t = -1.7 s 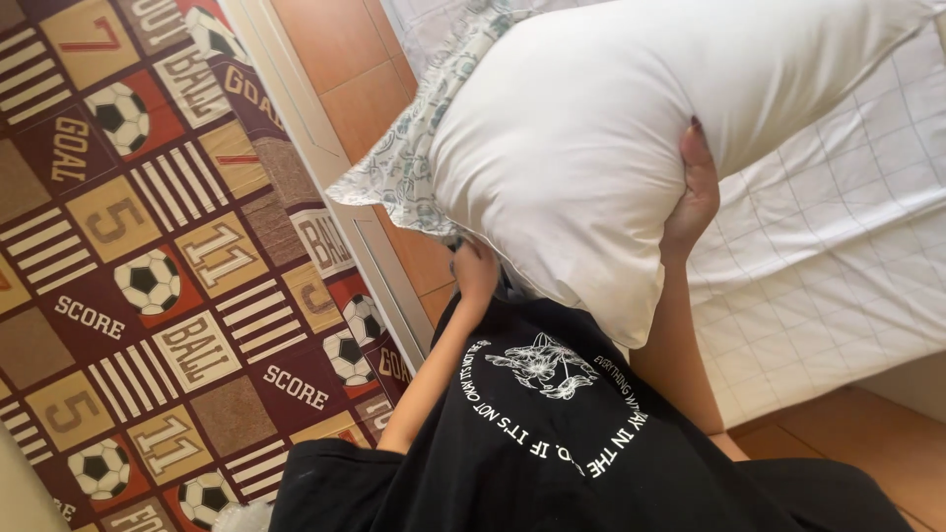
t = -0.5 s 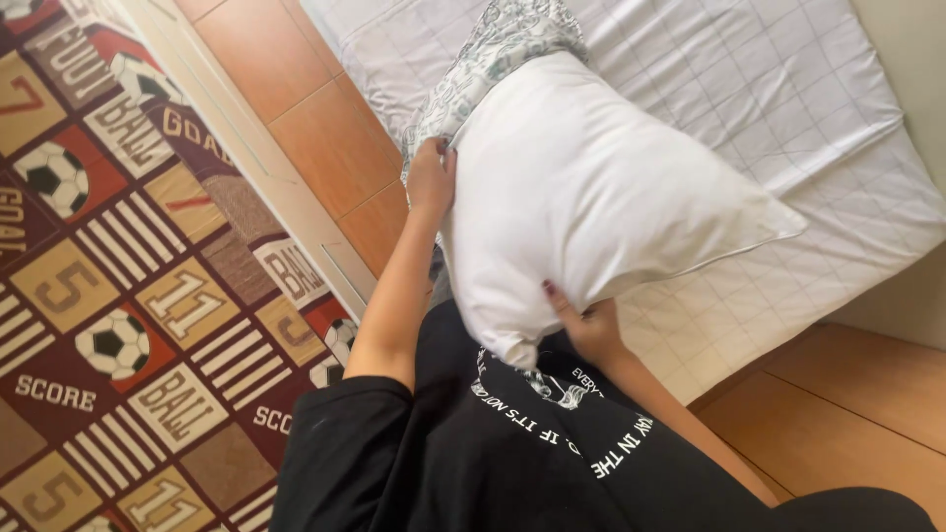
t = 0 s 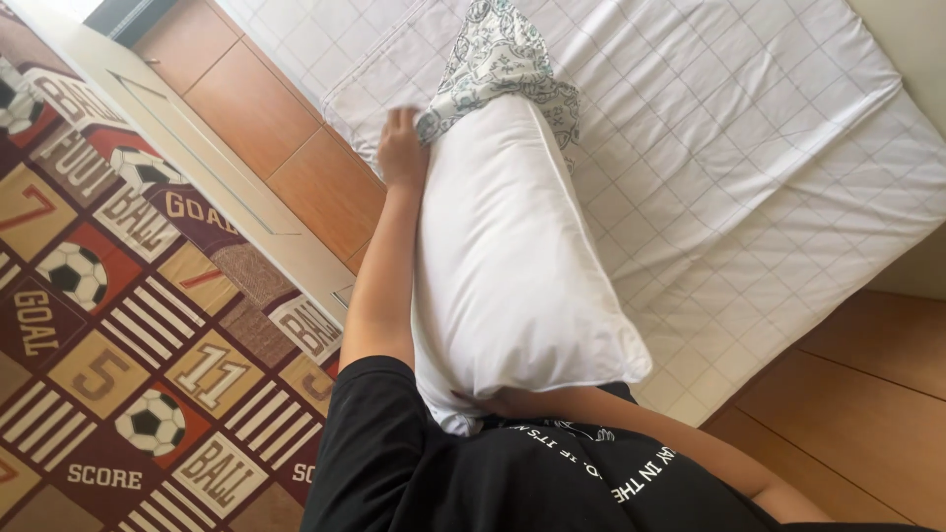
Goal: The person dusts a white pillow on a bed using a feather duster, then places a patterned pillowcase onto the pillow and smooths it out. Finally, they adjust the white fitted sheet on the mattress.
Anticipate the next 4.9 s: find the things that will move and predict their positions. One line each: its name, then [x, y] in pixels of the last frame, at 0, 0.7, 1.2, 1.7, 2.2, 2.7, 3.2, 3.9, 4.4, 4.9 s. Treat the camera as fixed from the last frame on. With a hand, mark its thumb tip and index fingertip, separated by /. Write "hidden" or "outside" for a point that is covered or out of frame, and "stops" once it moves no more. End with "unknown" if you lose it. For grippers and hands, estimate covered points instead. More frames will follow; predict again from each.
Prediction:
white pillow: [517, 259] [491, 282] [471, 312] [480, 308] [497, 319] [522, 309] [524, 307] [605, 251] [615, 239] [577, 276]
patterned pillowcase: [500, 66] [492, 85] [483, 108] [484, 89] [492, 132] [517, 169] [508, 158] [443, 182] [438, 194] [467, 165]
left hand: [419, 133]/[419, 111] [451, 144]/[467, 124] [461, 104]/[483, 77] [509, 147]/[531, 130] [430, 215]/[437, 178] [465, 239]/[456, 213] [385, 355]/[416, 347] [559, 273]/[514, 246] [475, 278]/[482, 258] [417, 251]/[403, 241]
right hand: [514, 391]/[486, 374] [571, 344]/[540, 326] [488, 189]/[481, 170] [510, 177]/[505, 162] [542, 209]/[517, 210] [559, 253]/[550, 241] [548, 274]/[536, 264] [528, 293]/[512, 286] [518, 328]/[506, 309] [526, 358]/[508, 343]

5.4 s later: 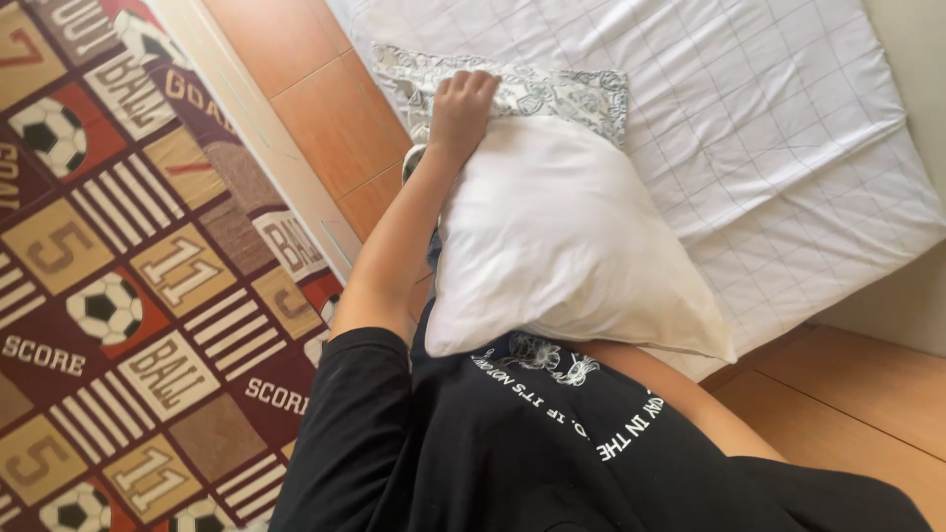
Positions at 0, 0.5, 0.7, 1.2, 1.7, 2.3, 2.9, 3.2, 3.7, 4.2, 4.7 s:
white pillow: [565, 236] [589, 256] [574, 253] [560, 274] [546, 271] [537, 276] [536, 276] [556, 271] [540, 254] [557, 267] [541, 268]
patterned pillowcase: [525, 93] [517, 104] [511, 109] [515, 109] [530, 123] [514, 136] [512, 133] [509, 134] [504, 142] [514, 157] [511, 155]
left hand: [479, 94]/[491, 74] [509, 148]/[523, 138] [463, 147]/[467, 137] [572, 142]/[593, 129] [489, 162]/[503, 126] [437, 224]/[420, 193] [435, 235]/[390, 223] [449, 239]/[420, 228] [456, 258]/[459, 245] [475, 292]/[476, 281] [458, 298]/[449, 291]
right hand: [518, 317]/[496, 302] [506, 361]/[474, 349] [532, 393]/[489, 381] [525, 225]/[532, 187] [550, 179]/[591, 145] [598, 201]/[616, 194] [598, 221]/[608, 207] [479, 374]/[445, 311] [474, 244]/[441, 234] [501, 286]/[497, 275] [489, 294]/[481, 285]

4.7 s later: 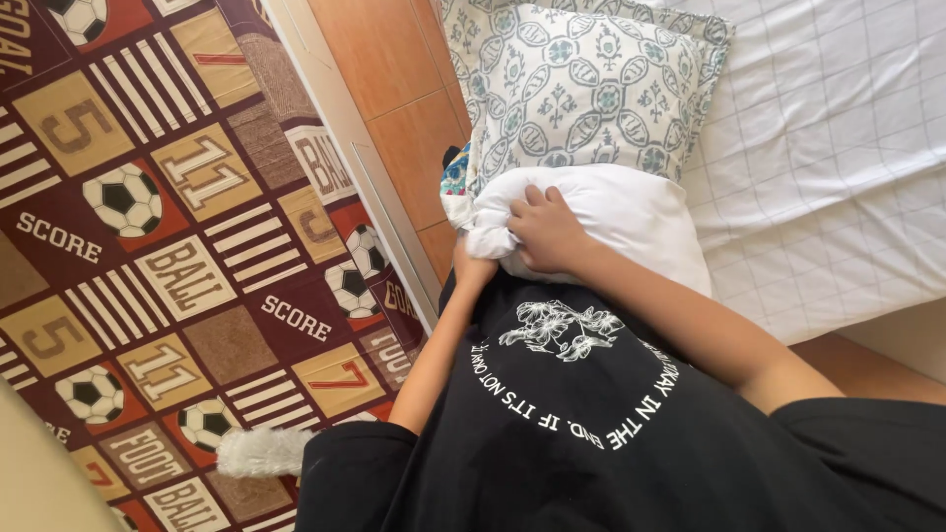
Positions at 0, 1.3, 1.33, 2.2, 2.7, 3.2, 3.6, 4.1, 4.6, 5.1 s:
white pillow: [599, 225] [608, 220] [606, 218] [596, 202] [586, 217] [602, 219] [593, 217] [576, 228] [580, 233] [568, 137]
patterned pillowcase: [584, 92] [587, 88] [587, 86] [583, 78] [585, 99] [586, 93] [580, 93] [588, 101] [580, 102] [702, 73]
left hand: [495, 242]/[485, 232] [487, 188]/[458, 146] [487, 186]/[458, 145] [506, 233]/[504, 235] [513, 234]/[497, 210] [496, 238]/[493, 237] [497, 252]/[485, 238] [486, 252]/[459, 248] [484, 251]/[483, 243] [528, 198]/[551, 198]
right hand: [536, 243]/[529, 232] [531, 208]/[525, 169] [533, 206]/[526, 167] [529, 165]/[524, 144] [492, 276]/[471, 235] [512, 230]/[510, 216] [494, 228]/[491, 220] [512, 270]/[492, 214] [642, 253]/[629, 248] [640, 89]/[622, 86]

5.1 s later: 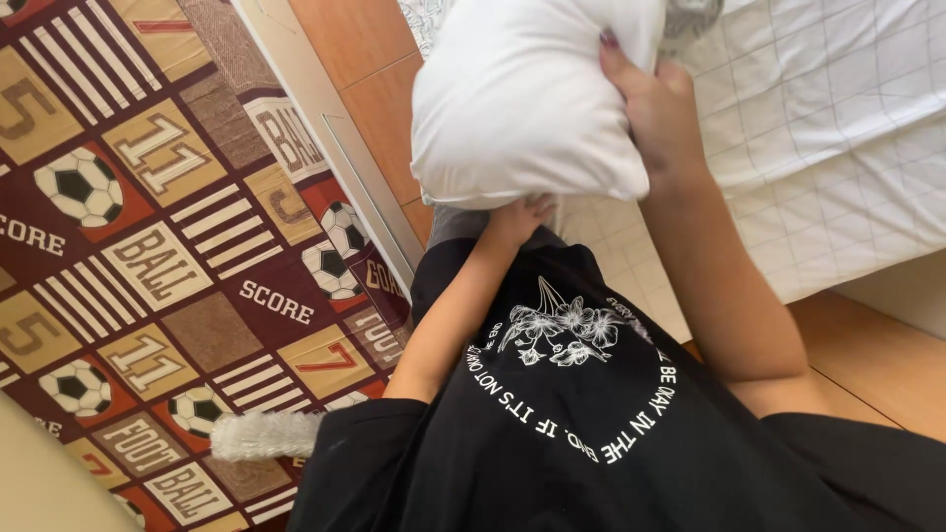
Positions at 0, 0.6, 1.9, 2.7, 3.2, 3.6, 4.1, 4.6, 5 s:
white pillow: [532, 103] [523, 119] [496, 171] [487, 126] [520, 143] [510, 111] [515, 152] [508, 143] [483, 132]
patterned pillowcase: [687, 22] outside [548, 27] [570, 5] [579, 15] [594, 9] [569, 13] [581, 20] [568, 24]
left hand: [506, 170]/[531, 168] [544, 141]/[576, 139] [556, 197]/[580, 197] [544, 195]/[559, 184] [591, 208]/[594, 201] [566, 194]/[579, 193] [550, 211]/[565, 208] [555, 220]/[551, 211] [517, 214]/[524, 222]
right hand: [608, 45]/[590, 42] [572, 122]/[585, 143] [546, 246]/[564, 231] [489, 189]/[469, 151] [560, 204]/[548, 157] [545, 87]/[540, 81] [539, 177]/[538, 172] [558, 210]/[564, 198] [521, 186]/[519, 177]

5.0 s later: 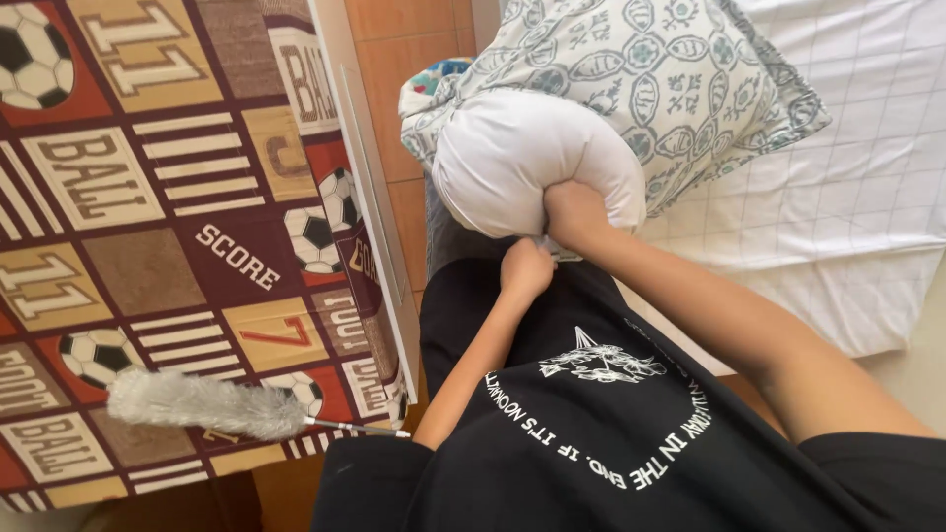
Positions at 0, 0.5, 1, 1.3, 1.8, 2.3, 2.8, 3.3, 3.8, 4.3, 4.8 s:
white pillow: [535, 163] [512, 191] [497, 165] [487, 138] [734, 169] [682, 151] [695, 142] hidden hidden hidden hidden
patterned pillowcase: [650, 89] [638, 107] [633, 92] [649, 115] [796, 221] [753, 189] [775, 159] [746, 113] [721, 85] [700, 88] [717, 66]
left hand: [542, 251]/[544, 260] [510, 257]/[506, 261] [472, 234]/[467, 227] [436, 200]/[430, 194] [635, 153]/[663, 124] [594, 125]/[618, 94] [671, 71]/[708, 59] [686, 95]/[749, 54] [657, 184]/[704, 136] [701, 107]/[731, 84] [747, 183]/[763, 175]
right hand: [557, 226]/[556, 217] [523, 271]/[519, 266] [708, 76]/[729, 78] [747, 144]/[730, 156] [714, 353]/[707, 345] [715, 101]/[732, 79] [666, 121]/[711, 90] [630, 77]/[660, 66] [623, 91]/[647, 77] [632, 143]/[646, 128] [619, 94]/[629, 81]

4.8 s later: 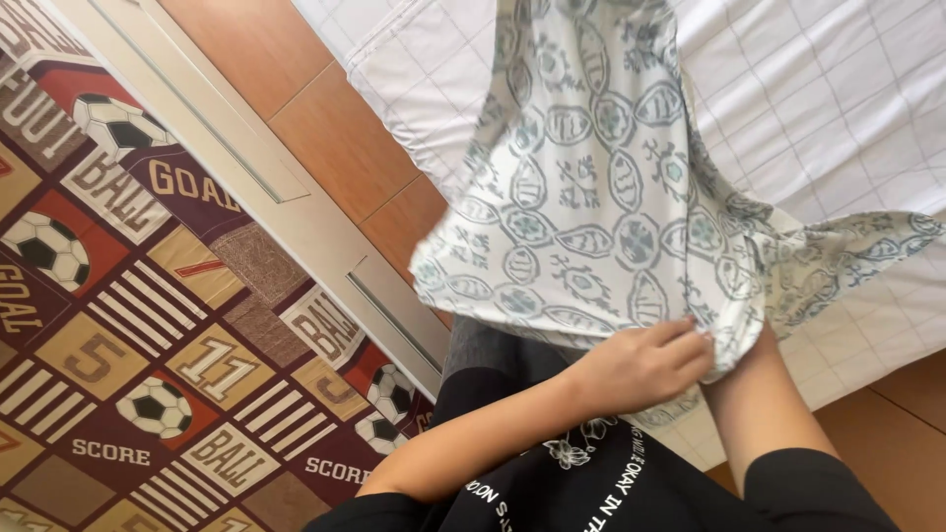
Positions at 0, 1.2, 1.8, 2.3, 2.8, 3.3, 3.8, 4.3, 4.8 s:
patterned pillowcase: [621, 199] [608, 219] [601, 232] [582, 242] [586, 237] [527, 257] [575, 272] [579, 280] [555, 280]
left hand: [686, 354]/[697, 344] [495, 293]/[497, 289] [486, 315]/[505, 331] [521, 336]/[507, 349] [557, 324]/[543, 327] [671, 440]/[675, 423] [540, 358]/[532, 344] [610, 383]/[599, 364] [610, 401]/[585, 366]
right hand: [557, 231]/[562, 210] [515, 310]/[511, 291] [561, 309]/[538, 295] [558, 326]/[546, 290] [560, 300]/[558, 259] [558, 283]/[568, 235] [717, 285]/[778, 255] [701, 275]/[680, 254] [718, 313]/[720, 302]

